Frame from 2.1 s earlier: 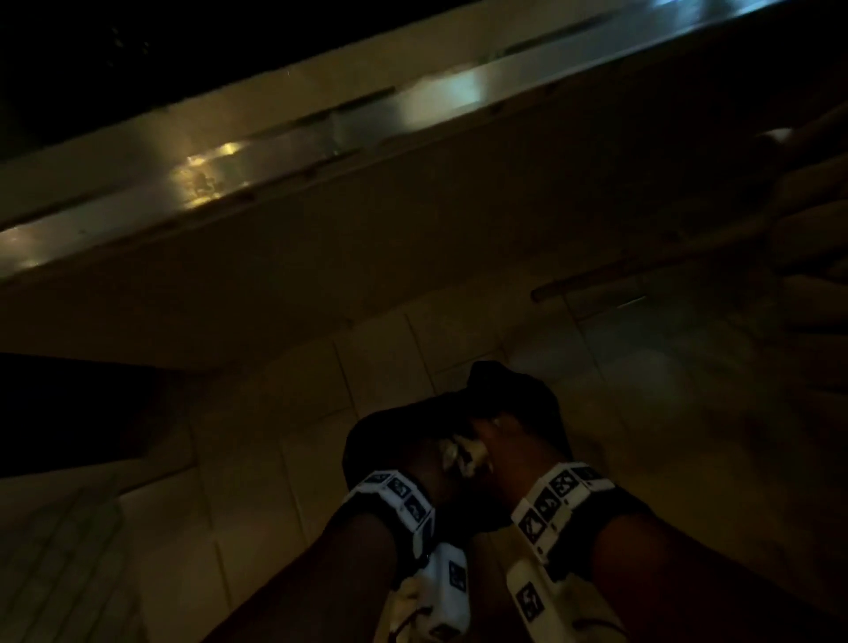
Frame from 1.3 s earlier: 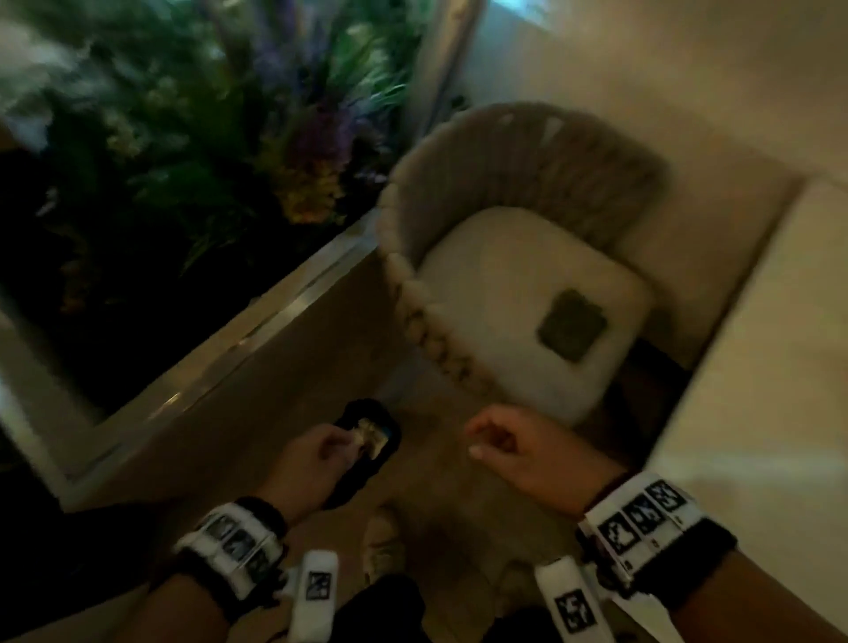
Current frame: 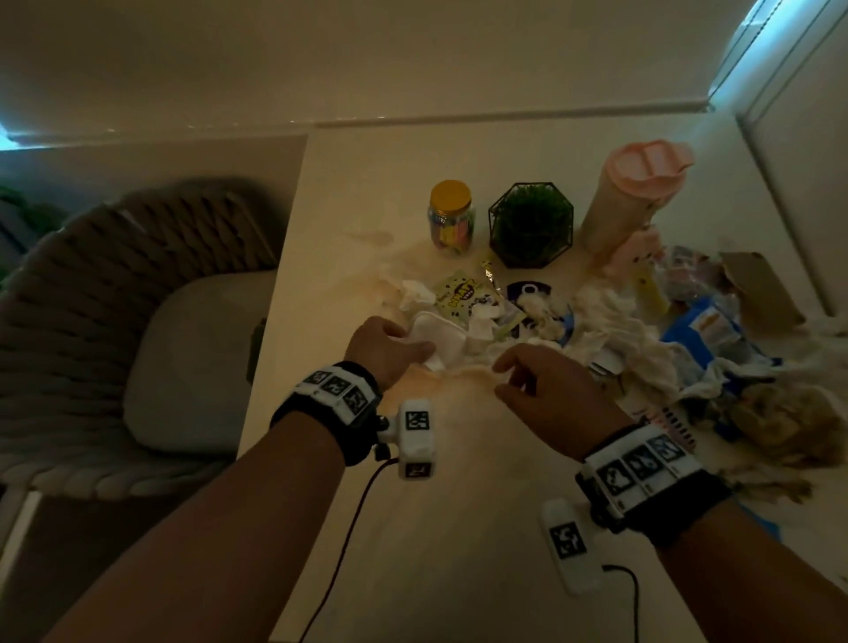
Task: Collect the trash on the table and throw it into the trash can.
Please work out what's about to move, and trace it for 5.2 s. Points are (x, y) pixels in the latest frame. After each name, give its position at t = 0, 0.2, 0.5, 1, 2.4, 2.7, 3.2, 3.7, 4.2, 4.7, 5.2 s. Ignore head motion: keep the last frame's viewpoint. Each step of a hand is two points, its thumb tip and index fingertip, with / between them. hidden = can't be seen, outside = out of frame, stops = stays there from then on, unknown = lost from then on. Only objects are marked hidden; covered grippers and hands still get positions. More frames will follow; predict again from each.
small white plastic cup: (439, 339) (406, 352) (401, 360) (448, 350) (383, 373) (374, 378) (366, 324) (395, 344) (393, 354) (387, 358) (409, 337)
yellow printed wrapper: (464, 298) (464, 298) (464, 298) (464, 298) (464, 298) (464, 298) (464, 298) (464, 298) (464, 298) (455, 292) (494, 279)
crumpled white tissue: (413, 294) (413, 294) (413, 294) (413, 294) (396, 310) (391, 312) (387, 296) (393, 313) (386, 314) (379, 324) (391, 297)
crumpled white tissue: (484, 320) (484, 320) (484, 320) (484, 320) (484, 320) (484, 320) (484, 320) (484, 320) (489, 327) (476, 293) (529, 283)
left hand: (434, 343)/(406, 336) (399, 355)/(389, 354) (388, 357)/(381, 355) (439, 346)/(427, 335) (375, 349)/(376, 352) (368, 352)/(364, 358) (352, 300)/(348, 292) (396, 323)/(381, 315) (389, 333)/(364, 329) (383, 330)/(369, 330) (408, 304)/(390, 309)
right hand: (496, 388)/(496, 371) (502, 361)/(499, 342) (508, 368)/(508, 357) (559, 319)/(553, 321) (504, 367)/(512, 371) (495, 385)/(500, 363) (527, 352)/(516, 346) (494, 344)/(495, 314) (478, 344)/(488, 334) (458, 305)/(489, 270) (504, 300)/(521, 314)

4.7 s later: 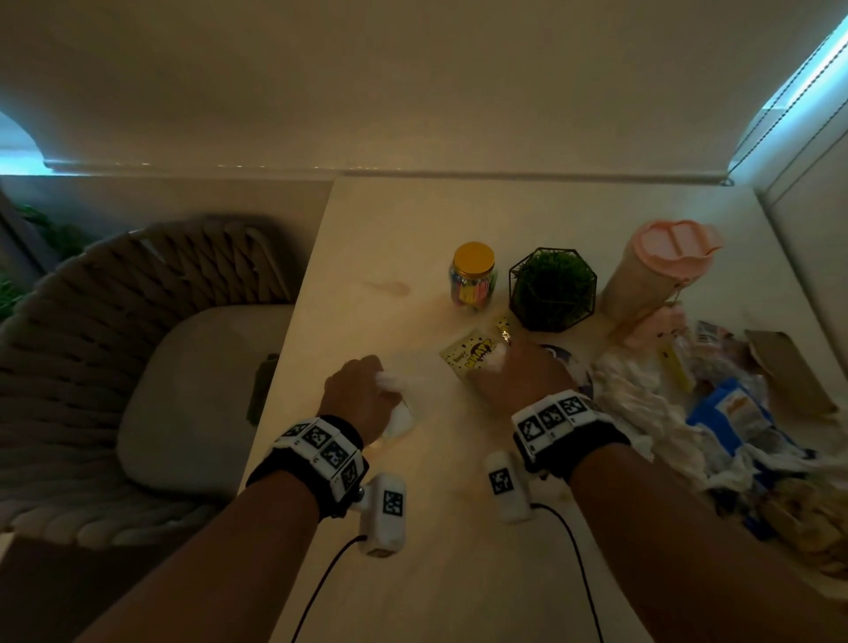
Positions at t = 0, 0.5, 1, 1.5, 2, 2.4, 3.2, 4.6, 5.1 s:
small white plastic cup: (398, 418) (422, 402) hidden hidden hidden hidden hidden outside outside
yellow printed wrapper: (470, 351) (518, 347) (649, 436) (561, 447) (690, 400) (783, 432) (824, 472) outside (155, 642)
crumpled white tissue: (391, 381) (408, 357) (566, 376) (532, 372) (520, 379) (610, 426) (644, 445) outside outside
crumpled white tissue: (494, 358) (552, 360) (686, 431) (713, 420) (744, 407) (841, 444) outside outside (171, 623)
left hand: (395, 389)/(380, 387) (424, 367)/(405, 371) (544, 381)/(576, 344) (512, 367)/(504, 363) (503, 379)/(502, 376) (601, 431)/(597, 433) (631, 450)/(633, 450) outside outside
right hand: (474, 368)/(507, 333) (526, 375)/(543, 389) (657, 457)/(660, 395) (569, 448)/(574, 412) (680, 403)/(675, 395) (777, 428)/(778, 417) (806, 463)/(790, 429) outside (166, 630)/(166, 615)

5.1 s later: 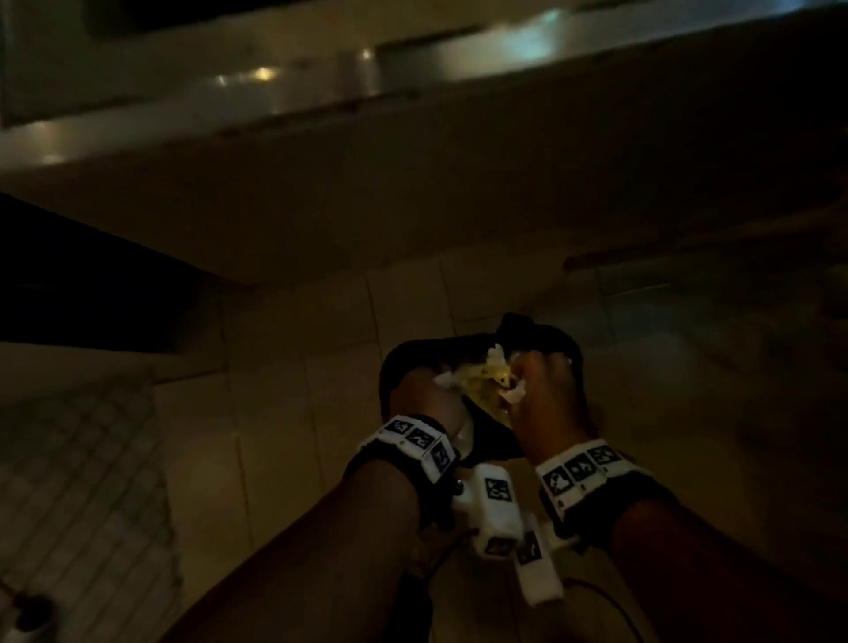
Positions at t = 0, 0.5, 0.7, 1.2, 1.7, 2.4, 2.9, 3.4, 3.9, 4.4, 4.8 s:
small white plastic cup: (460, 431) (456, 415) (458, 411) hidden hidden hidden hidden hidden hidden hidden hidden
left hand: (453, 393)/(442, 383) (420, 412)/(407, 414) (444, 404)/(445, 404) unknown
right hand: (505, 392)/(514, 372) (483, 415)/(509, 348) (538, 425)/(544, 384) unknown

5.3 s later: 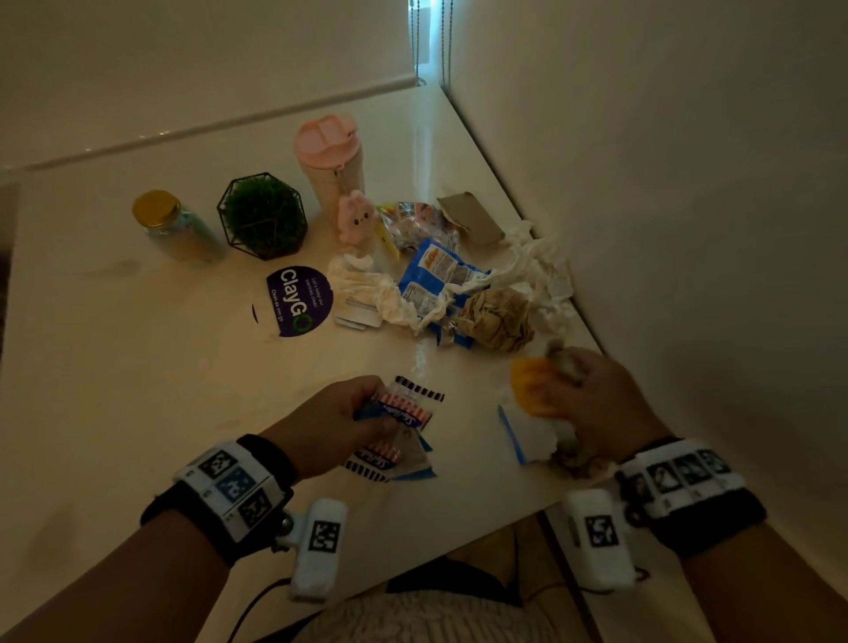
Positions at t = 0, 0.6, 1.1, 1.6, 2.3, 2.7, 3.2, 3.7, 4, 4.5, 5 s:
striped cracker wrapper: (394, 428) (413, 435) (432, 406) (456, 409) (445, 424) (448, 407) (529, 322) (514, 303) (469, 277) (289, 255) (13, 456)
blue carton piece with label: (412, 460) (426, 472) (453, 445) (475, 467) (452, 478) (450, 460) (464, 408) (476, 365) (462, 332) (323, 320) (55, 533)
orange wrapper: (533, 384) hidden hidden hidden hidden hidden hidden (575, 319) (567, 305) (559, 278) (306, 269)
white carton piece with blue edge: (527, 432) (515, 435) (506, 424) (515, 428) (576, 495) (566, 496) (598, 435) (544, 357) (532, 344) (541, 332) (312, 348)
large crumpled brown paper ball: (497, 318) (497, 318) (497, 318) (497, 318) (497, 318) (497, 318) (496, 311) (494, 304) (493, 299) (354, 262) (83, 443)
twisted brown paper scrap: (564, 361) (525, 390) (543, 397) (546, 389) (593, 441) (579, 440) (626, 378) (599, 329) (582, 299) (555, 250) (324, 222)
small brown paper wad: (580, 459) (580, 459) (580, 459) (580, 459) (567, 454) (561, 456) (580, 389) hidden hidden hidden hidden
left hand: (394, 421)/(394, 418) (415, 423)/(413, 418) (438, 398)/(434, 376) (466, 404)/(477, 401) (451, 416)/(462, 404) (453, 395)/(461, 389) (524, 330)/(517, 307) (493, 301)/(489, 302) (472, 267)/(471, 259) (289, 239)/(300, 220) outside
right hand: (543, 385)/(542, 378) (511, 433)/(540, 416) (522, 424)/(532, 431) (522, 411)/(522, 421) (588, 467)/(579, 420) (566, 457)/(581, 464) (597, 389)/(597, 388) (551, 317)/(570, 299) (539, 305)/(545, 316) (523, 284)/(523, 277) (263, 284)/(292, 270)

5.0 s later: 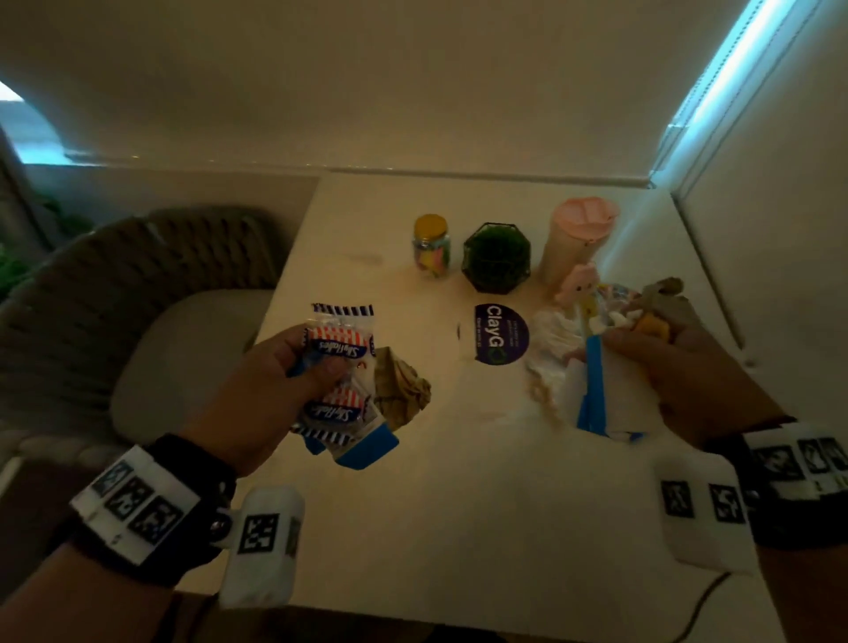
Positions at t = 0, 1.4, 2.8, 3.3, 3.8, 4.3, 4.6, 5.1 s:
crumpled white tissue: (547, 382) (547, 382) (547, 382) (547, 382) (547, 382) (547, 382) (562, 395) (575, 393)
left hand: (350, 358)/(359, 341) (135, 615)/(135, 611) outside (161, 479)/(175, 479) (438, 375)/(441, 380) (569, 380)/(535, 349) (556, 381)/(544, 364) (588, 407)/(571, 367)
right hand: (599, 325)/(598, 319) (146, 599)/(151, 580) (61, 567)/(66, 572) (408, 541)/(417, 556) (602, 510)/(606, 522) (651, 501)/(649, 507) (633, 464)/(632, 466) (629, 405)/(626, 391)

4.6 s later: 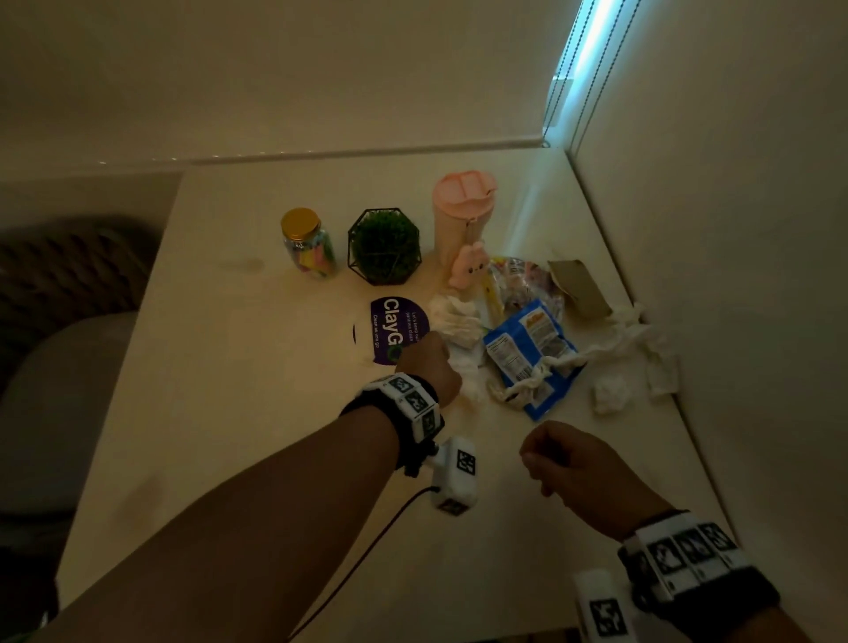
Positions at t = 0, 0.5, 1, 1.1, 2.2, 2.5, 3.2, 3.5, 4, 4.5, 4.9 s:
blue snack bag: (533, 357) (526, 344) (534, 356) (541, 354) (528, 452) (478, 491) (402, 373) (412, 361) (434, 359) (299, 402) (248, 431)
long twisted white tissue: (610, 349) (616, 350) (572, 343) (572, 331) (509, 317) (533, 359) (481, 428) (571, 369) (586, 380) (527, 351) (506, 339)
crumpled white tissue: (470, 382) (481, 377) (399, 350) (374, 353) hidden hidden hidden hidden hidden hidden hidden
crumpled white tissue: (457, 320) (457, 320) (457, 320) (457, 320) (457, 320) (457, 320) (457, 320) (457, 320) (462, 315) (347, 331) (286, 357)
small white tissue wad: (611, 394) (611, 394) (611, 394) (611, 394) (611, 394) (611, 394) (611, 394) (573, 409) (596, 387) (531, 362) hidden
left hand: (455, 374)/(443, 356) (488, 396)/(471, 354) (389, 334)/(399, 326) (362, 338)/(375, 328) (503, 428)/(492, 385) (444, 444)/(435, 437) (416, 308)/(391, 339) (424, 320)/(435, 300) (446, 324)/(449, 313) (333, 342)/(335, 336) (275, 367)/(275, 359)
right hand: (526, 455)/(524, 458) (527, 387)/(525, 371) (577, 343)/(565, 350) (581, 337)/(567, 342) (531, 317)/(505, 318) (581, 284)/(563, 300) (490, 441)/(489, 430) (563, 397)/(571, 355) (585, 384)/(610, 381) (524, 333)/(510, 341) (438, 335)/(462, 322)

